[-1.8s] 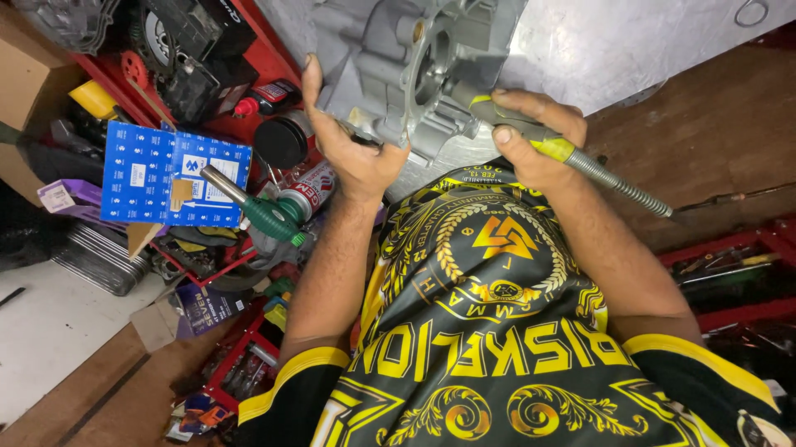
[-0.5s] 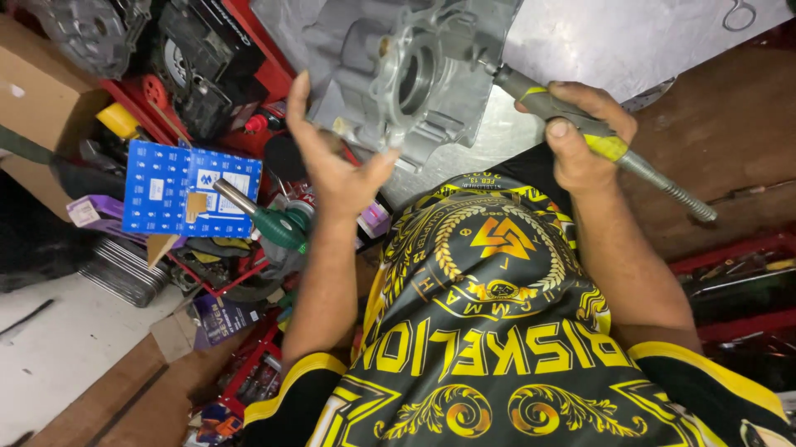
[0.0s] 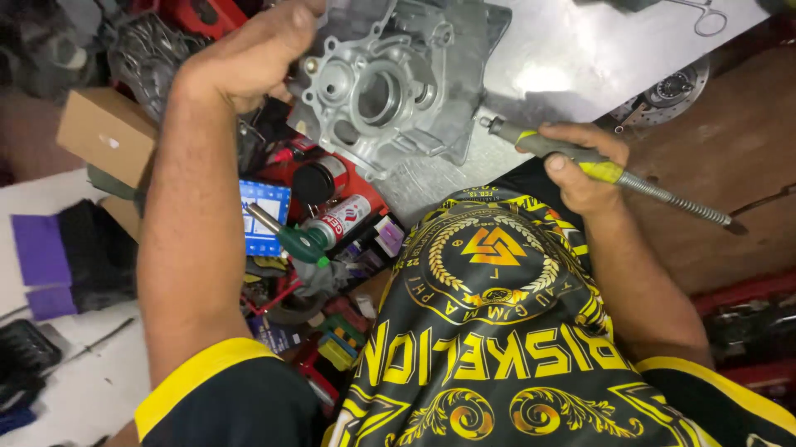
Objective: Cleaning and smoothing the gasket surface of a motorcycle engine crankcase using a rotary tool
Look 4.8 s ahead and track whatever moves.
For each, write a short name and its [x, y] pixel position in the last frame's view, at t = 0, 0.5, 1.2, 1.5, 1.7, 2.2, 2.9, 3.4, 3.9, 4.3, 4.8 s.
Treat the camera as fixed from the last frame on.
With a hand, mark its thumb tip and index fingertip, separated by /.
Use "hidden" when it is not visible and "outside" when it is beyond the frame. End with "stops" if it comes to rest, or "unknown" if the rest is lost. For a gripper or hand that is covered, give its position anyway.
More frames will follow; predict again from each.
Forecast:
silver aluminum crankcase half: [398, 77] [396, 109] [383, 123] [379, 127] [383, 125] [391, 123] stops
grey and yellow flex-shaft rotary tool: [570, 155] [548, 165] [494, 144] [492, 137] [495, 136] [498, 146] [501, 141] stops
left hand: [302, 14]/[334, 15] [327, 147]/[313, 40] [407, 201]/[326, 148] [408, 195]/[332, 144] [412, 196]/[336, 144] [419, 197]/[343, 144] stops
right hand: [551, 158]/[548, 129] [531, 172]/[525, 147] [483, 146]/[473, 130] [476, 139]/[472, 123] [480, 137]/[476, 121] [480, 147]/[476, 133] [485, 143]/[482, 128] stops

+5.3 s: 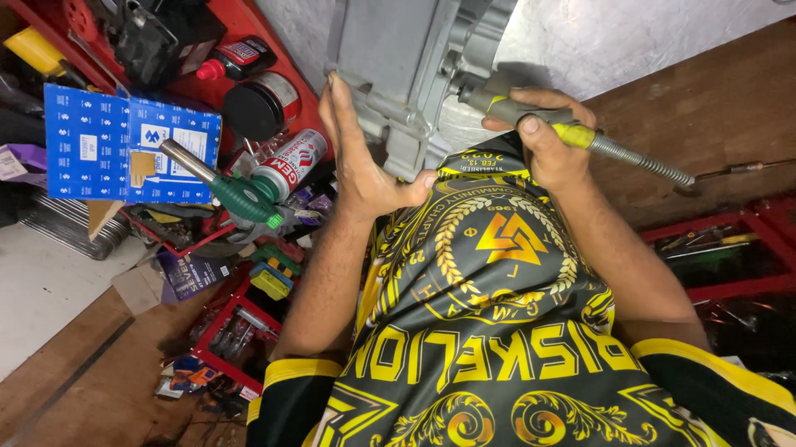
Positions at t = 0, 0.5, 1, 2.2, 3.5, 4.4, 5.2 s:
silver aluminum crankcase half: [408, 68] [407, 66] [407, 67] [407, 66] [408, 62] hidden [368, 99]
grey and yellow flex-shaft rotary tool: [540, 119] [541, 117] [543, 117] [540, 112] [543, 105] [562, 125] [523, 136]
right hand: [521, 119]/[512, 95] [524, 116]/[515, 91] [529, 118]/[519, 93] [522, 113]/[513, 89] [529, 105]/[516, 80] [549, 125]/[536, 99] [504, 144]/[497, 123]

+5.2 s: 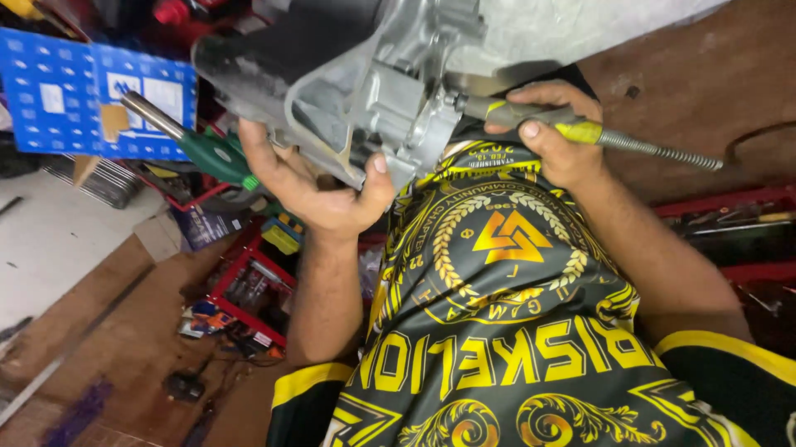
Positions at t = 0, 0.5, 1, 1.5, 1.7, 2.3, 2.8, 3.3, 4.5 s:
silver aluminum crankcase half: [348, 81] [380, 77] [377, 76] [373, 76] [376, 76] [389, 68] [367, 86] [379, 71] [379, 80]
grey and yellow flex-shaft rotary tool: [542, 120] [552, 102] [543, 120] [542, 119] [546, 116] [554, 126] [519, 137] [529, 105] [526, 118]
left hand: [376, 163]/[249, 124] [416, 143]/[290, 95] [416, 143]/[286, 90] [411, 146]/[282, 93] [413, 147]/[285, 94] [433, 145]/[295, 85] [404, 133]/[272, 82] [409, 109]/[268, 50] [417, 126]/[290, 69]
right hand: [519, 129]/[513, 102] [533, 103]/[525, 76] [527, 116]/[518, 89] [525, 117]/[518, 92] [528, 115]/[522, 90] [538, 124]/[534, 95] [499, 136]/[504, 109] [508, 112]/[510, 81] [511, 123]/[511, 95]

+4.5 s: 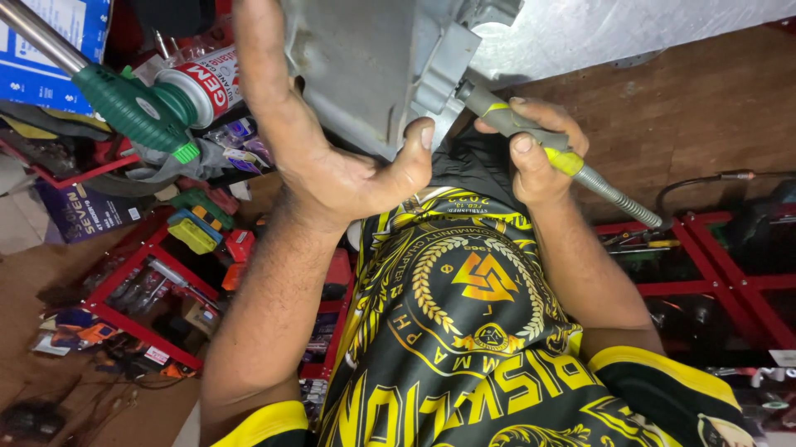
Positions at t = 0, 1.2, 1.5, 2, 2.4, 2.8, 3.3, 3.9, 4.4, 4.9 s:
silver aluminum crankcase half: [386, 60] [385, 59] [385, 59] [383, 60] [383, 59] [381, 58] [381, 58] [361, 55] [346, 55] [343, 52]
grey and yellow flex-shaft rotary tool: [532, 137] [540, 124] [533, 134] [540, 118] [535, 119] [535, 120] [539, 131] [520, 152] [514, 154] [504, 153]
left hand: [420, 129]/[260, 18] [416, 131]/[256, 27] [417, 132]/[258, 26] [415, 131]/[255, 25] [416, 132]/[254, 27] [415, 133]/[251, 26] [413, 135]/[249, 28] [398, 139]/[224, 36] [392, 146]/[213, 46] [389, 146]/[208, 44]
right hand: [518, 140]/[517, 108] [520, 132]/[518, 98] [523, 135]/[521, 106] [526, 122]/[522, 91] [521, 120]/[517, 89] [520, 121]/[515, 87] [525, 131]/[521, 100] [500, 153]/[502, 120] [498, 160]/[500, 126] [486, 154]/[488, 119]

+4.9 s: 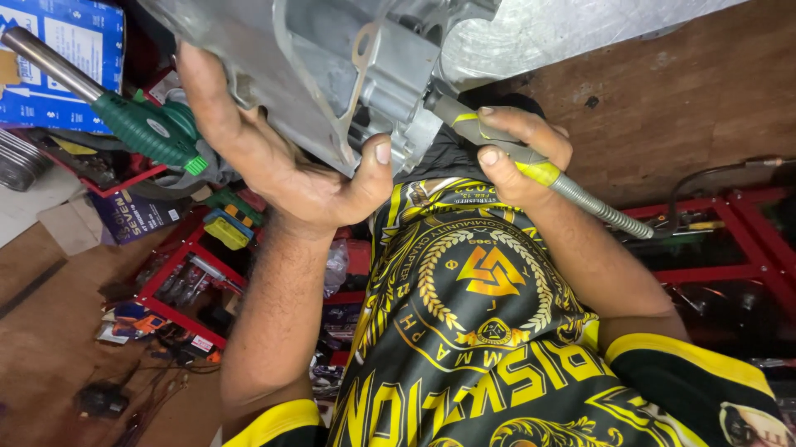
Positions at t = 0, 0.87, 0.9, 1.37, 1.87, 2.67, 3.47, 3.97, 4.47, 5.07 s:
silver aluminum crankcase half: [326, 65] [330, 64] [334, 63] [371, 76] [373, 3] [391, 69] [399, 83] stops
grey and yellow flex-shaft rotary tool: [505, 147] [512, 144] [517, 141] [580, 150] [572, 178] [582, 144] [595, 120] [593, 123] [588, 130] [589, 137]
left hand: [380, 151]/[197, 72] [383, 143]/[201, 64] [384, 143]/[202, 63] [366, 171]/outside outside [348, 150]/[180, 42] [382, 185]/[259, 143] stops
right hand: [486, 148]/[488, 112] [491, 148]/[497, 113] [492, 148]/[498, 114] [565, 154]/[569, 115] [557, 180]/[561, 145] [562, 138]/[572, 103] [572, 122]/[583, 80] [571, 127]/[581, 87] [571, 132]/[581, 94] [571, 139]/[579, 98]

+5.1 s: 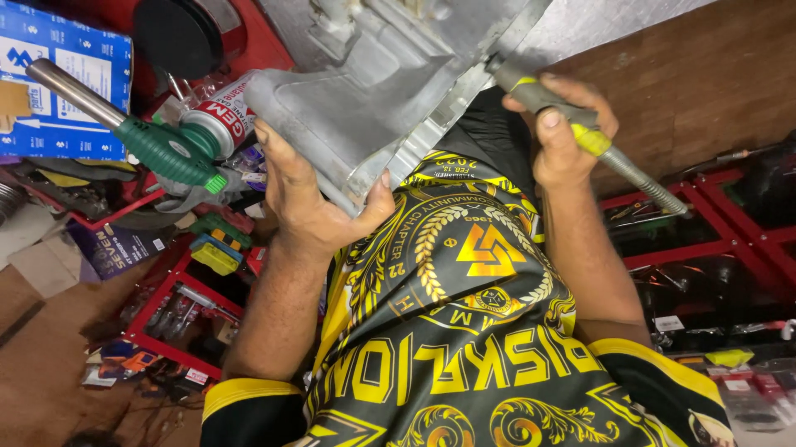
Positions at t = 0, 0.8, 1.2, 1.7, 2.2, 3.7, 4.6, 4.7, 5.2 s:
grey and yellow flex-shaft rotary tool: [560, 114] [565, 98] [545, 110] [539, 116] [543, 121] [564, 80] [553, 88] [562, 85] [556, 93]
left hand: [379, 178]/[268, 137] [378, 172]/[263, 133] [377, 168]/[264, 130] [375, 168]/[262, 127] stops
right hand: [545, 116]/[547, 82] [547, 102]/[548, 68] [528, 111]/[530, 80] [519, 118]/[524, 87] [526, 122]/[532, 92] [553, 76]/[544, 49] [546, 88]/[536, 60] [556, 83]/[545, 56] [547, 92]/[539, 65]

